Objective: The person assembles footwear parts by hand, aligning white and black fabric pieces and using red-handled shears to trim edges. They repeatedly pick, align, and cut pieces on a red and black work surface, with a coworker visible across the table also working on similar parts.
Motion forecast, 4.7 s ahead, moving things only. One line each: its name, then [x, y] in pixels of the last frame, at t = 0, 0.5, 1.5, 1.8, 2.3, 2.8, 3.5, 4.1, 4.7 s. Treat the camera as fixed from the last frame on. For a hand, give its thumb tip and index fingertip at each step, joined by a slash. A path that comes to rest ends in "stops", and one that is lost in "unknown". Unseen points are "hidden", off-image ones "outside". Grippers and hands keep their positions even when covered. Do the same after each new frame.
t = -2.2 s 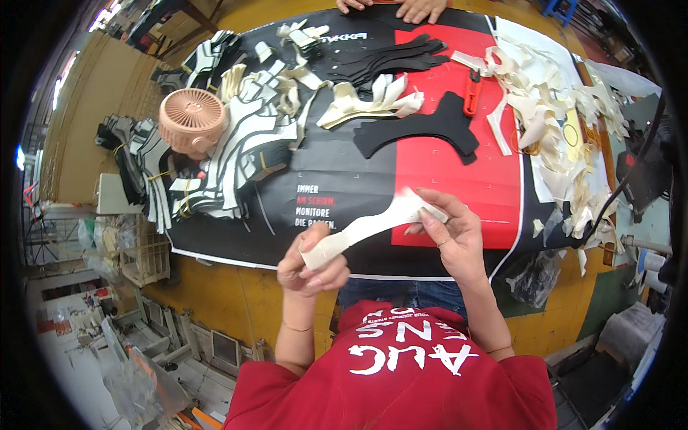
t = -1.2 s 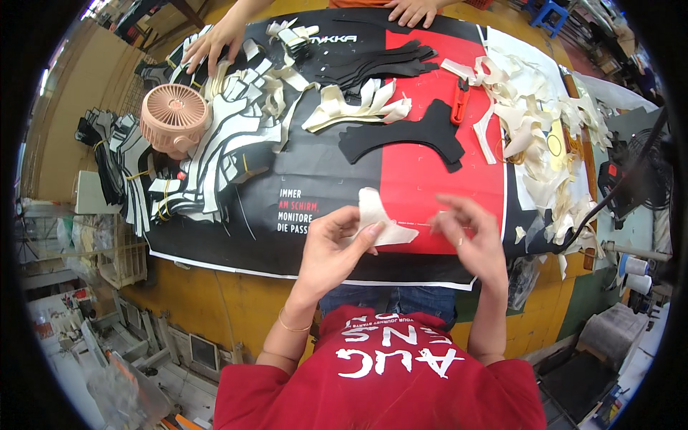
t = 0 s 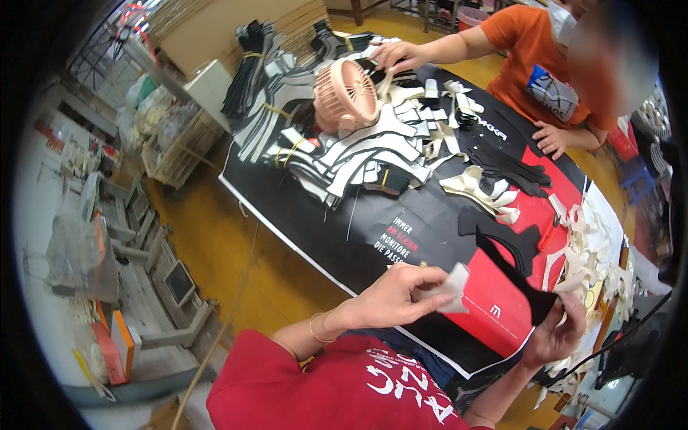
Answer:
white Y-shaped fabric piece: [451, 290] [461, 349] [481, 315] [492, 322] [510, 302] [508, 301] [507, 301] [505, 303] [501, 304]
black Y-shaped fabric piece: [516, 277] [480, 295] [487, 297] stops
left hand: [445, 300]/[446, 291] [466, 357]/[468, 343] [462, 322]/[463, 312] [474, 330]/[477, 320] [485, 304]/[495, 292] [482, 300]/[490, 298] stops
right hand: [557, 304]/[567, 303] [519, 292]/[531, 280] [476, 320]/[493, 310] [502, 331]/[516, 314] [503, 315]/[508, 310] [500, 316]/[507, 305] [494, 317]/[508, 303] [497, 326]/[511, 311] [491, 329]/[507, 315]

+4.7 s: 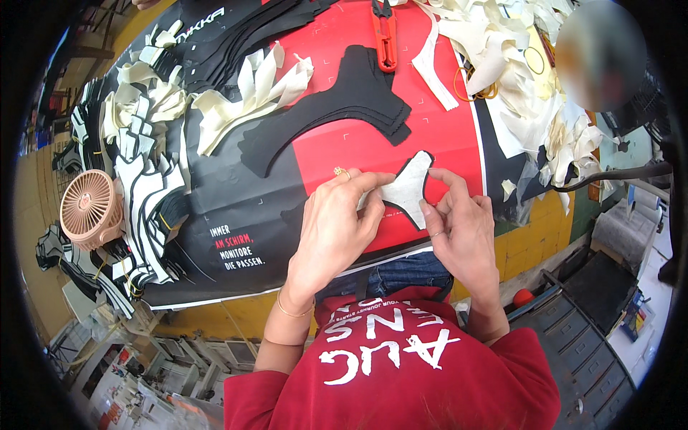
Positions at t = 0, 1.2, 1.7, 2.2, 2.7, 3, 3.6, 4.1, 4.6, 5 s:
white Y-shaped fabric piece: [400, 192] [379, 195] stops
left hand: [376, 194]/[385, 179] [340, 215]/[328, 189] [342, 211]/[324, 186] [126, 197]/[89, 207] [101, 137]/[91, 164] [111, 73]/[89, 102] [297, 170]/[290, 145] [314, 221]/[303, 226] [312, 216]/[296, 227] [371, 242]/[335, 198]
right hand: [427, 206]/[433, 175] [382, 217]/[396, 158] [377, 230]/[397, 167] unknown

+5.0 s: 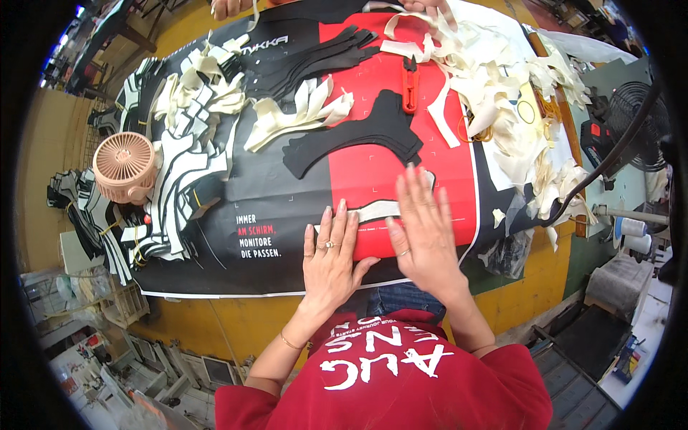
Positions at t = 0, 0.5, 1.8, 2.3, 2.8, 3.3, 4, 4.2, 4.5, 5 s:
black Y-shaped fabric piece: [363, 130] [363, 130] [364, 128] [391, 194] [331, 200] stops
cream Y-shaped piece: hidden hidden hidden hidden hidden [517, 76] [475, 148] [409, 169] [405, 191] [398, 220]
left hand: [376, 257]/[352, 212] [412, 227]/[390, 188] [316, 208]/[309, 192] [389, 245]/[382, 204] [351, 233]/[347, 198] [393, 238]/[391, 210] [419, 201]/[408, 144] [413, 201]/[417, 192] [369, 211]/[379, 218] [393, 246]/[388, 235]
right hand: [388, 226]/[403, 179] [451, 201]/[450, 159] [386, 143]/[396, 129] [420, 204]/[431, 191] [550, 130]/[561, 117] [510, 83]/[516, 78] [496, 174]/[468, 187] [438, 195]/[420, 199] [442, 217]/[436, 214] [390, 243]/[392, 214]

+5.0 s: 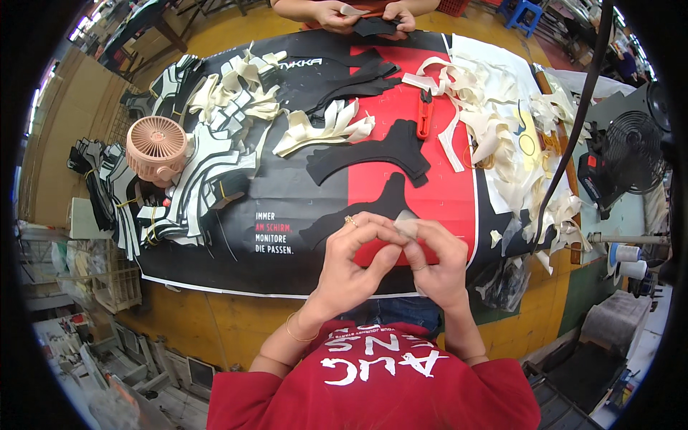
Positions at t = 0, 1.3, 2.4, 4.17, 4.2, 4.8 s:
cream Y-shaped piece: [405, 226] [343, 211] [547, 109] hidden hidden hidden
bunch of cream backing scraps: hidden [567, 213] hidden [548, 213] [547, 202] [512, 146]
left hand: [400, 246]/[396, 239] [305, 189]/[308, 188] [340, 229]/[337, 203] [394, 246]/[389, 216] stops
right hand: [396, 247]/[400, 221] [393, 224]/[390, 214] [559, 120]/[556, 105] [549, 216]/[556, 192] [551, 208]/[558, 188] [492, 161]/[506, 122]

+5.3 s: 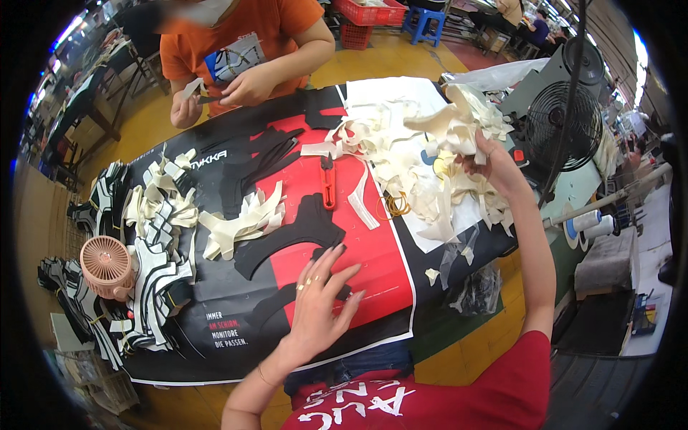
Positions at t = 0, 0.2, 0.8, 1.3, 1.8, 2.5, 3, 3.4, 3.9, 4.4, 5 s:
translucent cream Y-shaped piece: hidden hidden [415, 160] [438, 147] [423, 156] [392, 192] [437, 155] hidden hidden hidden hidden
white Y-shaped fabric piece: hidden hidden hidden hidden hidden hidden hidden [386, 151] [372, 165] [330, 163] [279, 162]
left hand: [360, 296]/[355, 266] [380, 243]/[380, 217] [398, 201]/[394, 172] [403, 168]/[398, 140] [388, 134]/[405, 133] [378, 148]/[372, 140] [323, 154]/[313, 120] [409, 160]/[409, 158] [388, 168]/[396, 162] [341, 154]/[352, 149] [262, 149]/[278, 140]
right hand: [476, 127]/[458, 148] [479, 136]/[465, 150] [417, 149]/[423, 148] [460, 141]/[452, 140] [447, 141]/[430, 137] [419, 198]/[417, 193] [452, 160]/[451, 149] [438, 165]/[433, 142] [416, 195]/[410, 208] [443, 170]/[446, 164] [410, 210]/[413, 193]

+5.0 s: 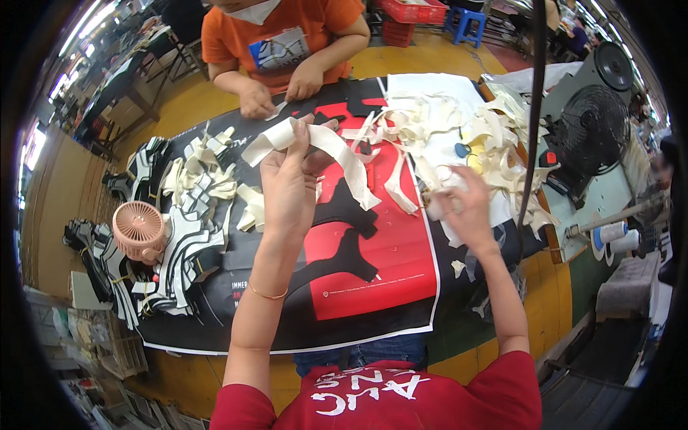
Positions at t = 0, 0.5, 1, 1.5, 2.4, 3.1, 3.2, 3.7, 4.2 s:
white Y-shaped fabric piece: [320, 140] [357, 282] [344, 282] [327, 255] [320, 285] [299, 282] [288, 280] [334, 286] [331, 290]
left hand: [305, 125]/[320, 120] [359, 267]/[347, 234] [356, 292]/[359, 270] [371, 302]/[380, 293] [310, 282]/[317, 268] [273, 276]/[262, 263] [275, 289]/[254, 276] [346, 320]/[342, 310] [334, 318]/[331, 307]
right hand: [442, 201]/[446, 185] [379, 283]/[363, 263] [346, 293]/[352, 258] [324, 245]/[321, 227] [323, 281]/[307, 244] [372, 267]/[370, 239] [366, 277]/[364, 258] [355, 320]/[354, 309] [344, 317]/[346, 310]

